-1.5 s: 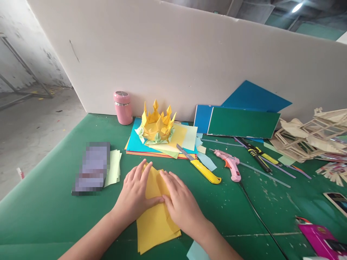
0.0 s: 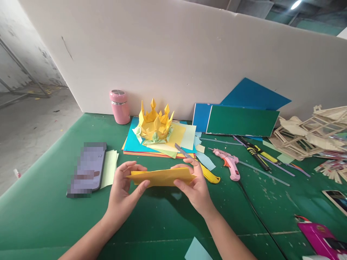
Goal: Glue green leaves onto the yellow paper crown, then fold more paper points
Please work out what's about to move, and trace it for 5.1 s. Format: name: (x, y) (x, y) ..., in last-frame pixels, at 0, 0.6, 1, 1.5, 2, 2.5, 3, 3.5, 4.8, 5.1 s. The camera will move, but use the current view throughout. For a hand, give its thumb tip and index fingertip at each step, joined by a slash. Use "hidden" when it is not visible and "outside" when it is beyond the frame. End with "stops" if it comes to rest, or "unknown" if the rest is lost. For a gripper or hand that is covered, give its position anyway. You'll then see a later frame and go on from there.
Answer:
stack of yellow paper sheets: (161, 177) (158, 181) (161, 185) (158, 202) (159, 207) (160, 216) stops
yellow paper sheet: hidden hidden hidden hidden (161, 201) (156, 187) (160, 186) (154, 179) (143, 161) (146, 166)
left hand: (147, 179)/(136, 165) (151, 179)/(144, 170) (150, 178)/(144, 179) (155, 180)/(148, 165) (154, 181)/(152, 173) (148, 175)/(152, 178) (153, 166)/(159, 167) (142, 162)/(148, 162) (149, 178)/(158, 163) (153, 175)/(159, 169)
right hand: (176, 179)/(184, 163) (174, 174)/(177, 165) (179, 168)/(181, 166) (173, 170)/(174, 169) (174, 171)/(169, 170) (169, 170)/(166, 169) (164, 165)/(162, 162) (166, 166)/(169, 165) (162, 173)/(162, 179) (159, 177)/(167, 187)

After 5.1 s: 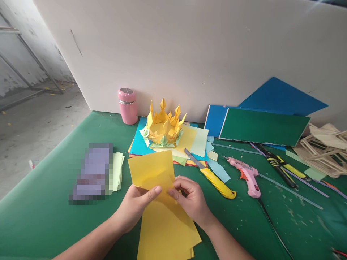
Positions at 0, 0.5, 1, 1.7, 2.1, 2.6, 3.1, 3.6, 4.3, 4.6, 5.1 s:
yellow paper sheet: (153, 174) (146, 177) (153, 179) (161, 188) (169, 197) (169, 200) (175, 200) (178, 199) (180, 206) (180, 206) (168, 194)
left hand: (162, 187)/(167, 178) (160, 181)/(160, 178) (162, 183)/(162, 178) (161, 184)/(155, 169) (170, 201)/(174, 199) (168, 187)/(159, 190) (168, 194)/(161, 199) (172, 199)/(159, 195) (168, 207)/(179, 204) (166, 208)/(179, 202) (159, 195)/(168, 189)
right hand: (167, 188)/(176, 200) (167, 193)/(174, 189) (168, 193)/(179, 200) (174, 193)/(188, 203) (169, 206)/(187, 211) (202, 179)/(176, 185) (174, 189)/(173, 192) (177, 191)/(179, 195) (180, 187)/(183, 197) (180, 185)/(184, 197) (176, 190)/(170, 186)

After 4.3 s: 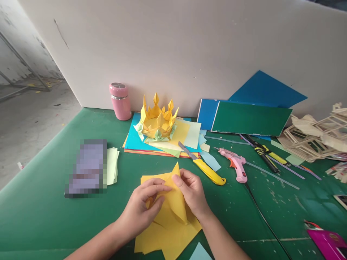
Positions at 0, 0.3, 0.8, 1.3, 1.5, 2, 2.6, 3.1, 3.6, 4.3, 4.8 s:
yellow paper sheet: (173, 194) (173, 194) (162, 184) (163, 196) (163, 196) (162, 194) (162, 186) (162, 186) (162, 186) (164, 186) (165, 187)
left hand: (162, 196)/(172, 192) (160, 197)/(173, 191) (154, 185)/(162, 180) (156, 185)/(161, 189) (156, 185)/(161, 191) (153, 186)/(161, 191) (151, 187)/(160, 191) (151, 187)/(160, 190) (150, 187)/(161, 187) (152, 186)/(163, 181) (152, 186)/(164, 180)
right hand: (172, 176)/(176, 185) (172, 175)/(177, 186) (169, 180)/(164, 177) (167, 183)/(160, 186) (168, 182)/(157, 179) (168, 183)/(156, 176) (168, 178)/(159, 174) (168, 175)/(158, 167) (166, 172)/(159, 162) (167, 175)/(162, 165) (182, 193)/(171, 194)

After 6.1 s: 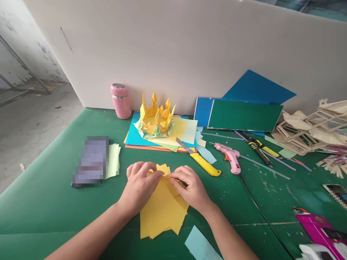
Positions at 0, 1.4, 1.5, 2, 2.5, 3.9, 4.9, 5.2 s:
yellow paper sheet: (163, 181) (164, 190) (163, 187) (163, 178) (164, 176) stops
left hand: (155, 175)/(162, 175) (152, 183)/(162, 180) (154, 184)/(162, 179) (152, 179)/(159, 183) (153, 180)/(158, 180) (153, 180)/(161, 184) stops
right hand: (171, 179)/(166, 179) (181, 189)/(167, 186) (181, 188)/(167, 185) (170, 183)/(172, 189) (169, 179)/(171, 182) (172, 178)/(167, 174) (176, 181)/(164, 187) (166, 188)/(154, 189)

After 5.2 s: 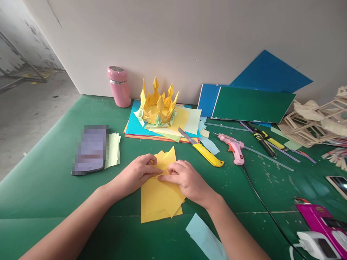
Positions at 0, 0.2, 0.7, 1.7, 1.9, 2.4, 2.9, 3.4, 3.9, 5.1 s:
yellow utility knife: (202, 150) (202, 150) (202, 150) (200, 146) (199, 147) (193, 161) (198, 167) (197, 171) (195, 176) (192, 172)
left hand: (156, 169)/(163, 174) (153, 169)/(162, 175) (148, 169)/(160, 177) (155, 170)/(160, 174) (154, 170)/(158, 178) (152, 168)/(159, 174) (157, 170)/(160, 172) stops
right hand: (167, 177)/(155, 178) (164, 178)/(150, 178) (165, 179)/(145, 179) (203, 151)/(199, 143) (204, 151)/(201, 143) (196, 162)/(185, 156) (196, 171)/(182, 166) (191, 175)/(178, 172) (196, 180)/(183, 176) (188, 176)/(176, 174)

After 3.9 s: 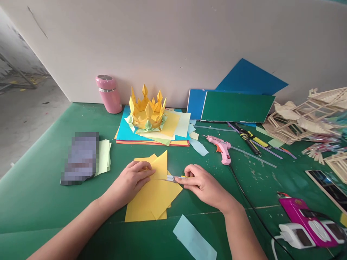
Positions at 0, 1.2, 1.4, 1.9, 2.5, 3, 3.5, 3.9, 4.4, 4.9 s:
yellow utility knife: (183, 178) (180, 175) (181, 175) (178, 177) (176, 180) (177, 180) (179, 180) (178, 184) (175, 187) (169, 195)
left hand: (148, 173)/(156, 173) (147, 174)/(156, 173) (148, 174)/(155, 172) (147, 174)/(155, 173) (148, 175)/(155, 175) (148, 174)/(154, 177) (153, 179)/(159, 183) (153, 179)/(160, 180) stops
right hand: (185, 182)/(172, 179) (177, 179)/(166, 177) (177, 180)/(166, 178) (177, 181)/(165, 178) (175, 181)/(169, 176) (175, 182)/(168, 179) (178, 179)/(169, 178) (178, 183)/(172, 184) (172, 186)/(165, 187) (171, 192)/(163, 191)

